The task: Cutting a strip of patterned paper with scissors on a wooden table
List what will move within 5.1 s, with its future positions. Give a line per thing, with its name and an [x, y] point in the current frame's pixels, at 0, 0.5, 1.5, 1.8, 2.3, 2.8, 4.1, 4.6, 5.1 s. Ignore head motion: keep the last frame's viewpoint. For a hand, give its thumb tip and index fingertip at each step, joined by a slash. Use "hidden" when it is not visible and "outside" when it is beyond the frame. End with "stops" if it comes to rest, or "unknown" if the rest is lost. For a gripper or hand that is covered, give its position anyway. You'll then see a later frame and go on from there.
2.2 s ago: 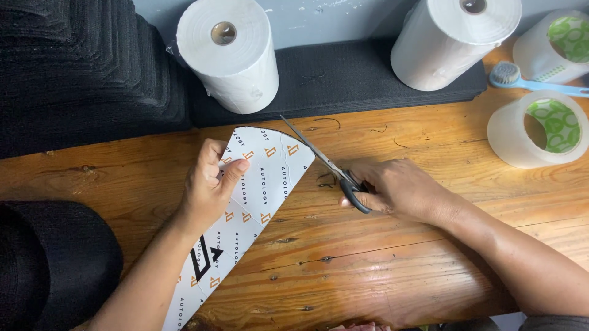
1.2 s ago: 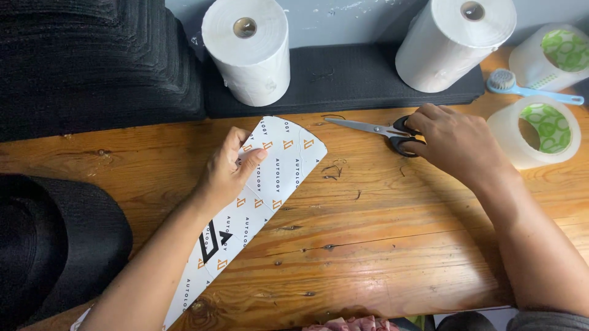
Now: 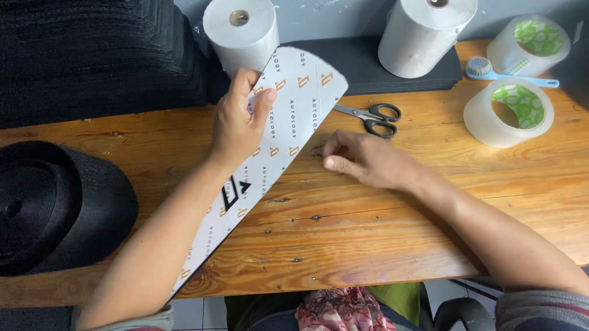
white patterned paper strip with black backing: [236, 188] [282, 157] [267, 143] [284, 150] [288, 163] [284, 167] [269, 182] [252, 164] [241, 152]
left hand: [270, 89]/[261, 88] [229, 38]/[224, 36] [155, 96]/[147, 83] [184, 148]/[176, 135] [164, 167]/[158, 157] [155, 171]/[158, 165] [288, 158]/[284, 142] [268, 145]/[257, 137] [251, 135]/[241, 128]
right hand: [323, 163]/[329, 157] [315, 176]/[317, 160] [326, 161]/[323, 153] [348, 141]/[346, 137] [350, 147]/[333, 133] [340, 150]/[328, 139] [320, 163]/[314, 158] [341, 140]/[338, 119] [337, 138]/[338, 134]

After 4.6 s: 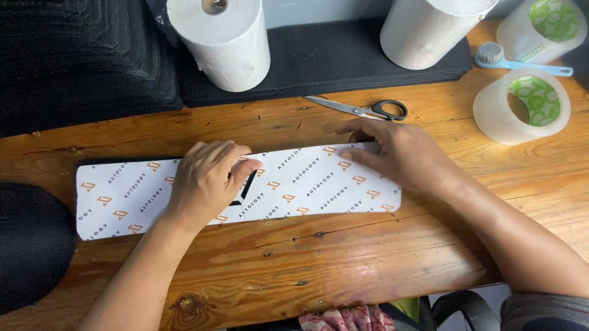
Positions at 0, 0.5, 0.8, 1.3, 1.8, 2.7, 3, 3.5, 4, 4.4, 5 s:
white patterned paper strip with black backing: [245, 187] [229, 174] [226, 174] [219, 170] [219, 170] [272, 144] [272, 128] [282, 138] [290, 135] stops
left hand: [261, 163]/[248, 153] [240, 151]/[227, 142] [237, 149]/[223, 142] [225, 139]/[218, 142] [223, 138]/[220, 136] [163, 162]/[156, 143] [137, 133]/[136, 120] [131, 149]/[127, 142] [144, 182]/[124, 120] [147, 176]/[150, 153] [146, 175]/[149, 154]
right hand: [347, 154]/[342, 128] [343, 151]/[341, 144] [338, 142]/[345, 142] [340, 142]/[341, 146] [344, 141]/[339, 141] [410, 99]/[410, 108] [409, 98]/[405, 103] [422, 108]/[416, 110] [427, 106]/[422, 109] [427, 109]/[422, 109] [426, 111]/[422, 109]

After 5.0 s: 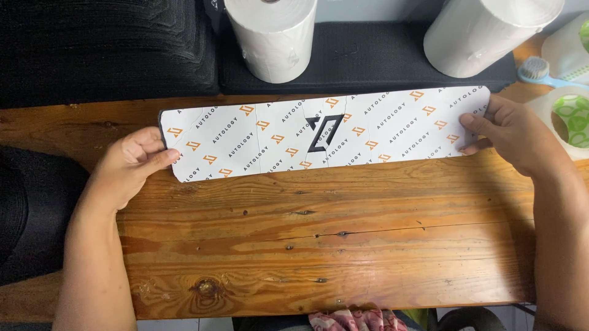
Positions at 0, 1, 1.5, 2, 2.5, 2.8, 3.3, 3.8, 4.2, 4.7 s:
white patterned paper strip with black backing: [325, 132] [323, 134] [324, 133] [323, 132] [323, 133] [324, 134] [323, 132] [320, 136] [316, 135] [297, 142]
left hand: [178, 156]/[182, 136] [178, 156]/[185, 144] [176, 155]/[185, 146] [172, 145]/[183, 143] [174, 148]/[181, 140] [172, 150]/[177, 144] [172, 144]/[174, 147] [165, 147]/[174, 145] [158, 140]/[160, 149] [149, 141]/[150, 154]
right hand: [463, 120]/[458, 117] [464, 118]/[461, 118] [464, 118]/[464, 122] [463, 117]/[461, 119] [464, 118]/[462, 121] [464, 117]/[463, 118] [465, 116]/[464, 121] [464, 121]/[458, 117] [462, 123]/[456, 120] [437, 134]/[429, 133]

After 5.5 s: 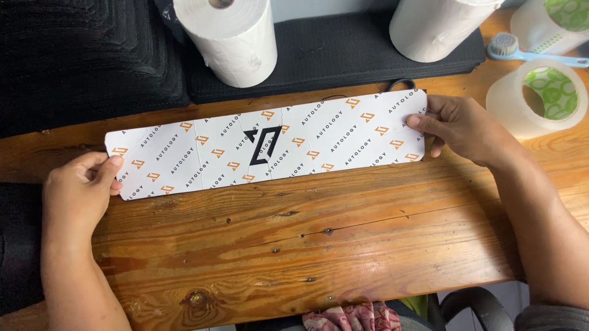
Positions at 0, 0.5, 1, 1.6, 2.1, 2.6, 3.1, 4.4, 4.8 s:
white patterned paper strip with black backing: [264, 145] [265, 151] [267, 148] [265, 148] [265, 150] [273, 156] [279, 141] [242, 148] [242, 149]
left hand: [116, 159]/[120, 169] [117, 166]/[119, 170] [117, 163]/[119, 168] [120, 164]/[120, 170] [120, 164]/[119, 172] [116, 183]/[116, 184] [118, 165]/[114, 166] [85, 153]/[88, 158] [84, 153]/[87, 157]
right hand: [408, 121]/[411, 129] [407, 126]/[417, 136] [409, 124]/[414, 131] [412, 113]/[397, 121] [409, 119]/[399, 126] [417, 116]/[413, 128] [429, 106]/[422, 116] [392, 130]/[425, 137] [391, 133]/[415, 141]

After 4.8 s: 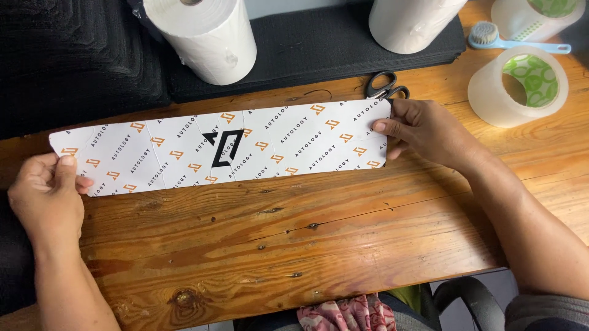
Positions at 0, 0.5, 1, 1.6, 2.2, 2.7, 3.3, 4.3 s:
white patterned paper strip with black backing: [225, 147] [229, 146] [239, 141] [284, 119] [250, 136] [231, 148] [245, 173] [226, 213]
left hand: [67, 156]/[70, 160] [66, 153]/[70, 161] [76, 153]/[73, 158] [113, 160]/[95, 169] [89, 155]/[87, 158] [80, 162]/[78, 165] [103, 209]/[96, 211] [307, 148]/[306, 143]
right hand: [373, 127]/[397, 134] [381, 130]/[394, 131] [387, 119]/[385, 120] [427, 86]/[422, 88] [399, 108]/[404, 113] [377, 127]/[404, 130] [388, 131]/[401, 137] [351, 152]/[360, 159]

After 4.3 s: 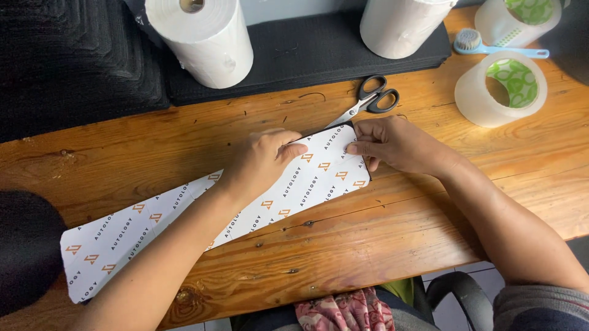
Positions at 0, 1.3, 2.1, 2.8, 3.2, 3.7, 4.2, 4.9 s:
white patterned paper strip with black backing: [225, 210] [222, 219] [214, 220] [202, 219] [202, 220] [203, 221] [198, 221] [188, 224]
left hand: [303, 147]/[302, 142] [288, 148]/[277, 151] [291, 146]/[271, 157] [265, 135]/[250, 155] [268, 138]/[248, 155] [266, 138]/[246, 154] [257, 136]/[239, 151] [247, 130]/[231, 144]
right hand: [345, 150]/[354, 156] [333, 146]/[341, 152] [316, 150]/[323, 154] [313, 154]/[313, 157] [313, 153]/[313, 157] [313, 158]/[314, 162] [315, 145]/[318, 158] [368, 101]/[368, 94]

